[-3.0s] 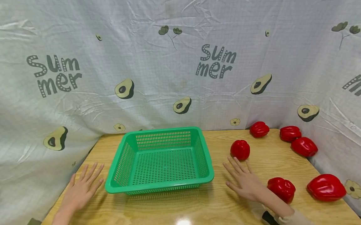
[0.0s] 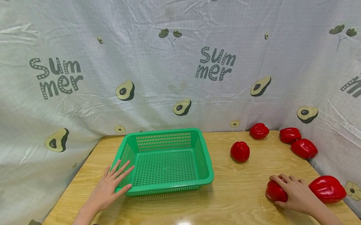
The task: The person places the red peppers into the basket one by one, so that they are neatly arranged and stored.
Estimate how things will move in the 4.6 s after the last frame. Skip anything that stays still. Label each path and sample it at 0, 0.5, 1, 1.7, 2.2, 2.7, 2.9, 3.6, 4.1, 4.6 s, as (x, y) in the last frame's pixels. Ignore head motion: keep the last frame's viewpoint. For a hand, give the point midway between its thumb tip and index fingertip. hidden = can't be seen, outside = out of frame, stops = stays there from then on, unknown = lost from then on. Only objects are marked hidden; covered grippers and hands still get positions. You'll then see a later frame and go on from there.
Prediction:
red bell pepper: (279, 191) (270, 186) (250, 175) (230, 158) (217, 151) (202, 145) (197, 145) (190, 144) stops
right hand: (269, 192) (259, 188) (244, 173) (228, 160) (217, 154) (201, 148) (196, 147) (187, 142) (188, 142) (185, 143)

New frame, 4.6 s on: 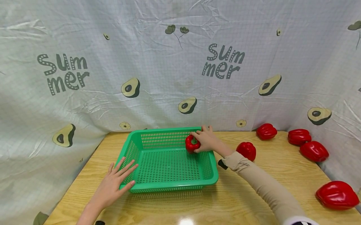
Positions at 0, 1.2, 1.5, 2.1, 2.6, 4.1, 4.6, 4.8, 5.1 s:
right hand: (189, 142) (190, 141) (193, 142) (199, 146) (217, 150) (240, 155) (240, 154) stops

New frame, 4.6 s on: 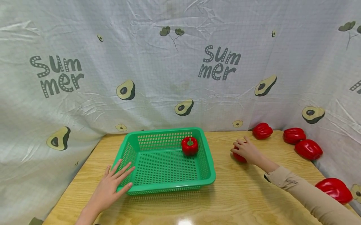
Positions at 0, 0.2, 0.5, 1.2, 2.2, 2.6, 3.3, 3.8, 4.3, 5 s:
red bell pepper: (240, 154) (242, 155) (244, 155) (241, 155) (225, 146) (217, 142) (202, 144) (195, 151) (193, 157) (191, 159)
right hand: (237, 154) (239, 154) (240, 155) (234, 156) (219, 147) (211, 142) (196, 144) (188, 151) (187, 157) (186, 160)

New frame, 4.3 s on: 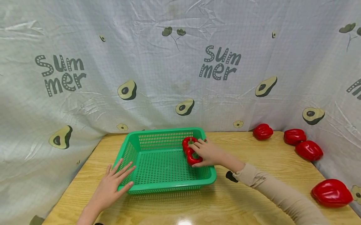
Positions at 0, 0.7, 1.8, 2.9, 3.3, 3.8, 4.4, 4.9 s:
right hand: (188, 156) (186, 160) (188, 156) (222, 159) (242, 161) (266, 166) (301, 174) (319, 178)

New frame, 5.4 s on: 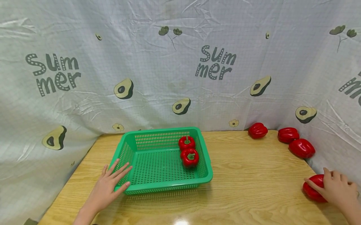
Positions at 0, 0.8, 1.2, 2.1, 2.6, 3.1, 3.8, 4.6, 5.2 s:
red bell pepper: (319, 188) (307, 184) (303, 183) (295, 173) (283, 164) (268, 154) (241, 144) (208, 131) (185, 126)
right hand: (313, 177) (294, 177) (292, 177) (284, 171) (273, 163) (257, 153) (232, 142) (198, 132) (174, 126)

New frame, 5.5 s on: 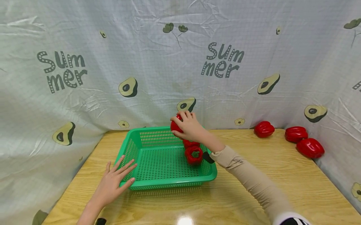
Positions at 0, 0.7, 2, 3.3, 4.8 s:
red bell pepper: (179, 125) (173, 134) (173, 142) stops
right hand: (169, 126) (163, 138) (165, 145) (167, 145) (204, 149)

